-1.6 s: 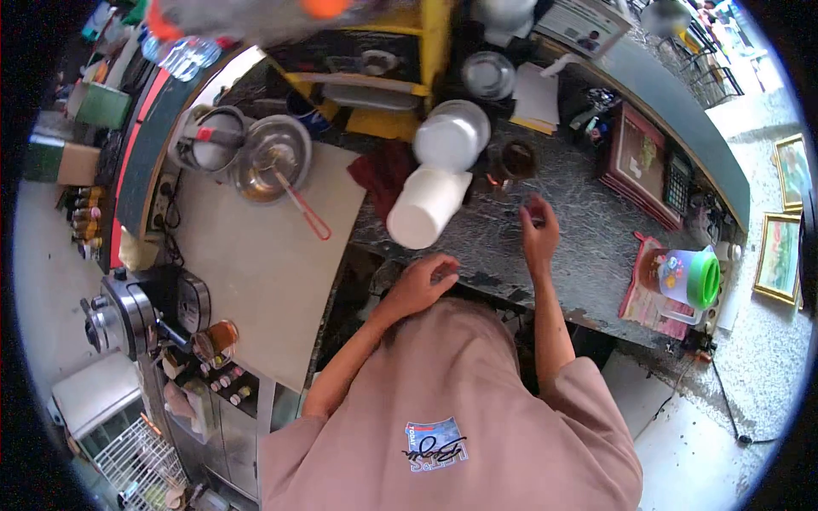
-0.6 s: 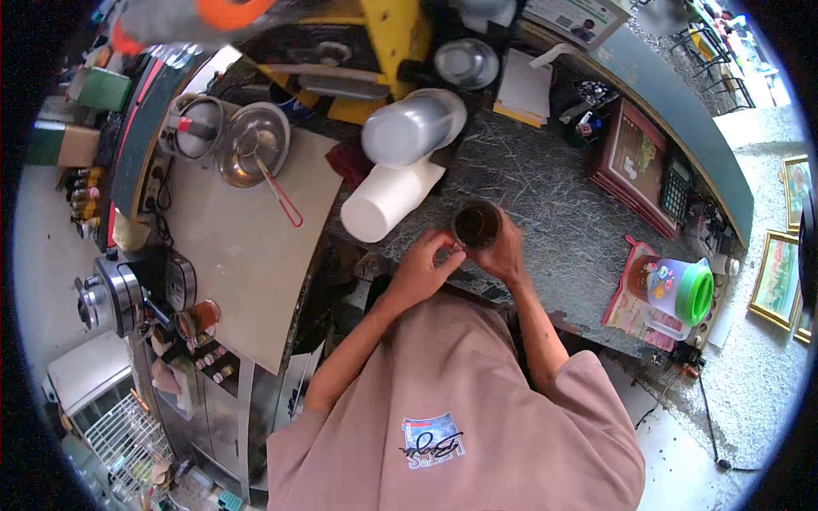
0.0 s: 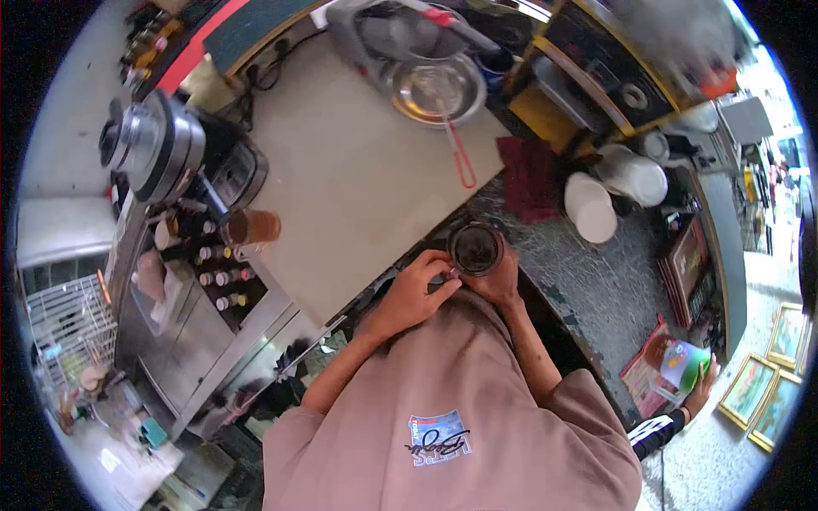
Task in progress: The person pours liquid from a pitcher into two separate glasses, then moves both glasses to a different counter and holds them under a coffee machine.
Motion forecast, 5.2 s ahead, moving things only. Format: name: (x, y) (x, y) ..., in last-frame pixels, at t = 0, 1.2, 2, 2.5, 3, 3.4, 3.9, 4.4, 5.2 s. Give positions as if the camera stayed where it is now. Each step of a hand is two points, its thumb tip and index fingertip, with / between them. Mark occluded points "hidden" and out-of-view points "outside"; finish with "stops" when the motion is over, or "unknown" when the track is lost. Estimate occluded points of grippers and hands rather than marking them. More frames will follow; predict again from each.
glass mug with handle: (476, 249) (299, 268) (291, 264) (299, 264) (301, 266) (301, 267) (297, 267) (290, 267) (290, 267)
left hand: (458, 285)/(450, 277) (305, 304)/(300, 301) (286, 299)/(286, 296) (257, 267)/(248, 260) (257, 254)/(251, 240) (252, 254)/(255, 247) (254, 269)/(245, 258) (336, 304)/(336, 303) (530, 277)/(523, 272)
right hand: (451, 267)/(478, 225) (302, 289)/(284, 253) (297, 282)/(285, 246) (304, 278)/(285, 248) (308, 276)/(290, 247) (307, 278)/(292, 247) (307, 279)/(289, 245) (339, 255)/(325, 222) (581, 290)/(585, 283)

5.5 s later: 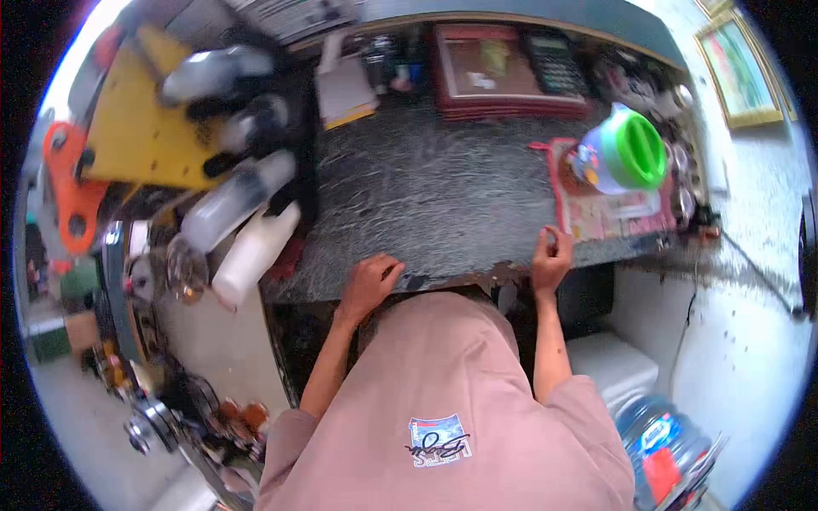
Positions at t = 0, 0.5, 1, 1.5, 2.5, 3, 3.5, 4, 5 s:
glass mug with handle: (684, 204) (684, 204) (679, 245) (531, 262) (407, 185) (395, 178) (374, 177) stops
plastic pitcher with green lid: (616, 155) (616, 155) (616, 155) (616, 155) (618, 154) (593, 146) (491, 175) (476, 171) (476, 168)
left hand: (400, 266)/(398, 265) (420, 255)/(412, 256) (423, 261)/(419, 259) (515, 303)/(510, 227) (419, 203)/(391, 163) (424, 199)/(389, 160) (419, 219)/(420, 213) (418, 216)/(422, 218) (417, 215)/(422, 220)
right hand: (542, 232)/(546, 228) (669, 209)/(693, 223) (676, 247)/(666, 249) (533, 251)/(501, 240) (646, 176)/(661, 163) (633, 162)/(647, 147) (504, 181)/(510, 138) (459, 179)/(461, 135) (455, 182)/(450, 134)

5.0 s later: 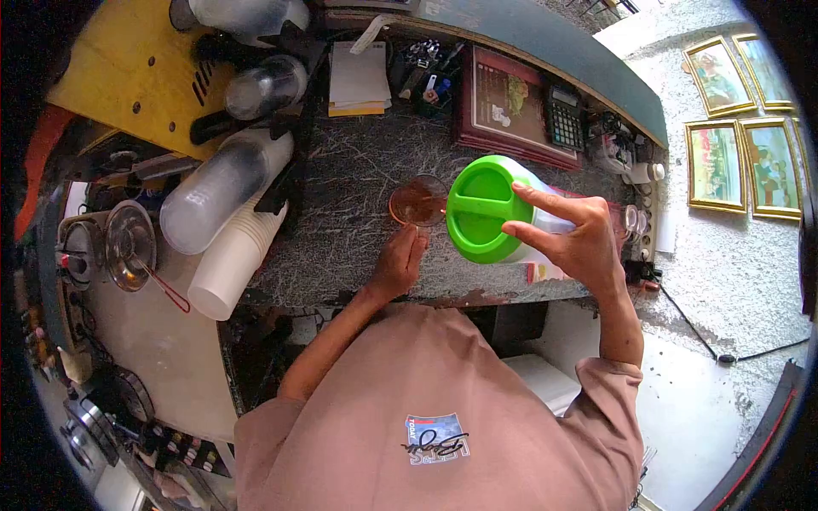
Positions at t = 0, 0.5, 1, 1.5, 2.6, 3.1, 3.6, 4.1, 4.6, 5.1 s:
glass mug with handle: hidden hidden hidden hidden hidden hidden (627, 223) (582, 301) (477, 250) (469, 239)
plastic pitcher with green lid: (504, 212) (501, 211) (499, 209) (496, 211) (609, 207) stops
left hand: (421, 238)/(422, 243) (422, 239)/(421, 243) (423, 239)/(421, 243) (421, 240)/(421, 244) (416, 236)/(421, 241) (415, 236)/(418, 245) (407, 236)/(412, 238) (424, 286)/(420, 283) (489, 293)/(481, 227) (476, 275)/(460, 214)
right hand: (513, 235)/(519, 188) (510, 235)/(513, 187) (507, 231)/(511, 184) (508, 234)/(514, 187) (640, 243)/(643, 231) (645, 254)/(644, 239) (612, 227)/(612, 234) (591, 318)/(582, 304) (496, 250)/(487, 263) (481, 265)/(457, 284)

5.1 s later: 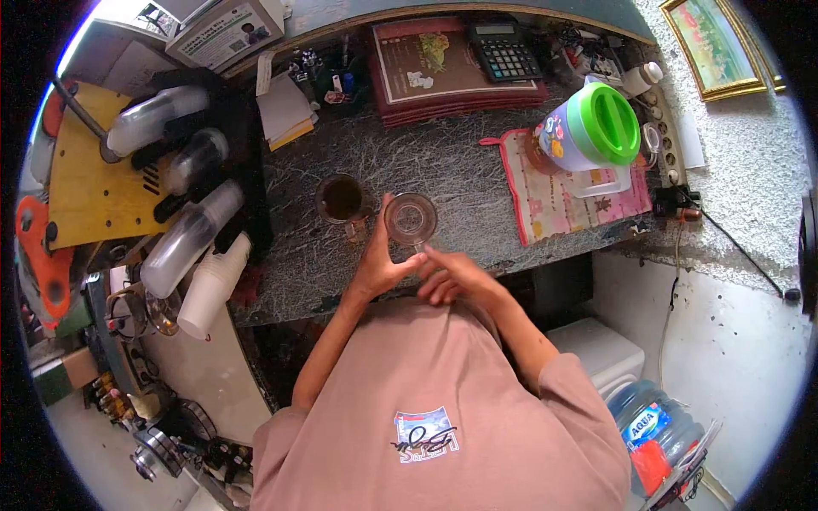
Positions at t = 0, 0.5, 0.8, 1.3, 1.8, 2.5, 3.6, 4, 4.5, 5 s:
plastic pitcher with green lid: (588, 130) (588, 129) (565, 118) (486, 195) (464, 203) (459, 208) (459, 206) (458, 207) (459, 209) (492, 212)
left hand: (427, 256)/(393, 198) (422, 268)/(413, 251) (423, 263)/(424, 252) stops
right hand: (428, 244)/(418, 269) (608, 157)/(634, 147) (593, 138)/(624, 122) (507, 229)/(518, 153) (473, 238)/(467, 166) (467, 247)/(446, 177) (463, 246)/(444, 181) (463, 250)/(445, 183) (465, 249)/(447, 182) (514, 237)/(519, 170)

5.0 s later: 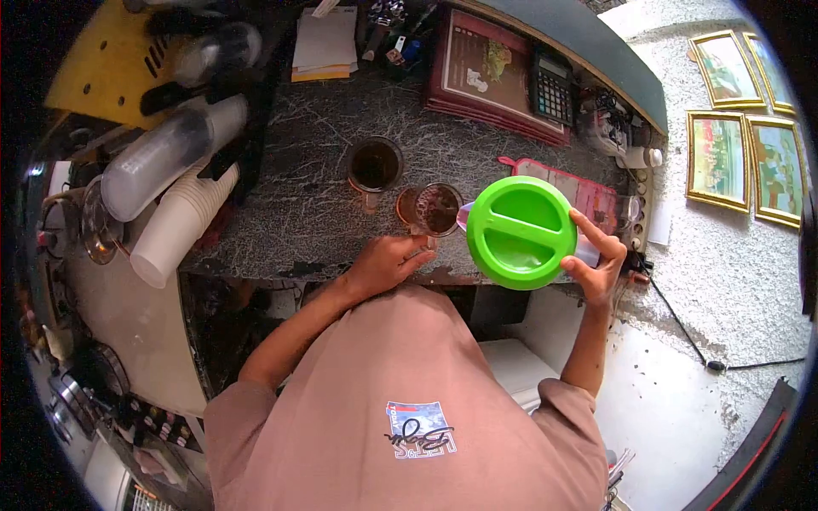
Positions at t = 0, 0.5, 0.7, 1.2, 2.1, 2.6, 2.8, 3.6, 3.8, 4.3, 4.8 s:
glass mug with handle: (431, 210) (431, 210) (432, 209) (431, 209) (423, 235) (255, 318) (184, 355) (145, 405) (143, 409) (135, 402) (135, 401)
plastic pitcher with green lid: (524, 233) (594, 216) (599, 203) (589, 201) stops
left hand: (429, 258)/(427, 247) (428, 256)/(430, 244) (428, 255)/(429, 246) (426, 258)/(430, 244) (372, 282)/(371, 268) (248, 372)/(205, 312) (204, 396)/(151, 346) (148, 407)/(129, 410) (144, 409)/(127, 413) (136, 405)/(120, 408) (139, 412)/(118, 408)
right hand: (552, 263)/(568, 210) (633, 265)/(634, 244) (631, 244)/(636, 233) (620, 243)/(628, 239) (399, 250)/(418, 212) (250, 338)/(238, 288) (203, 365)/(176, 319) (160, 406)/(135, 393) (155, 410)/(132, 398) (148, 405)/(126, 391) (151, 396)/(128, 385)

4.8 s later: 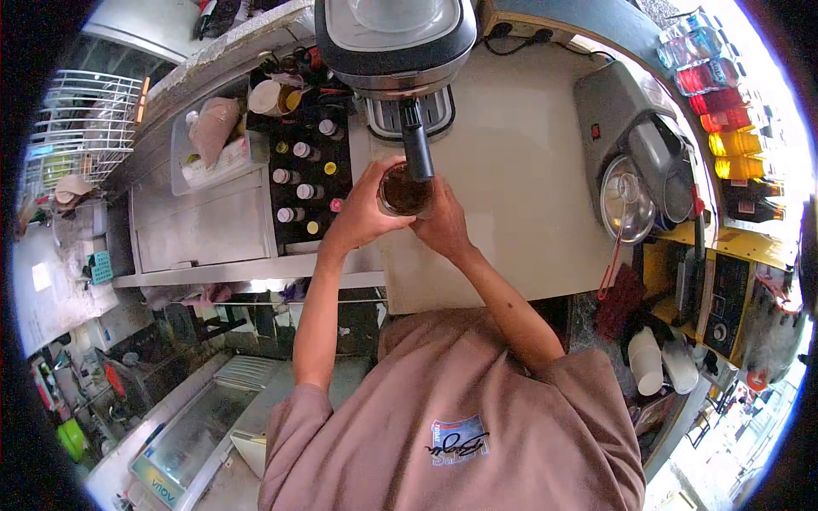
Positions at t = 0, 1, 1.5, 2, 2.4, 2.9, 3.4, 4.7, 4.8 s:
glass mug with handle: (620, 405) (620, 405) (620, 405) (620, 405) (620, 405) (620, 405) (619, 407) (563, 349) (543, 332)
left hand: (413, 219)/(403, 159) (410, 215)/(369, 182) (407, 236)/(368, 209) (467, 271)/(456, 250) (556, 320)/(555, 308) (604, 409)/(616, 395) (613, 421)/(636, 399) (541, 377)/(539, 365) (522, 363)/(519, 352)
right hand: (408, 214)/(422, 171) (423, 216)/(432, 184) (469, 245)/(469, 231) (525, 290)/(527, 277) (572, 342)/(574, 335) (594, 418)/(596, 416) (613, 408)/(627, 401) (539, 353)/(578, 333) (520, 340)/(559, 313)

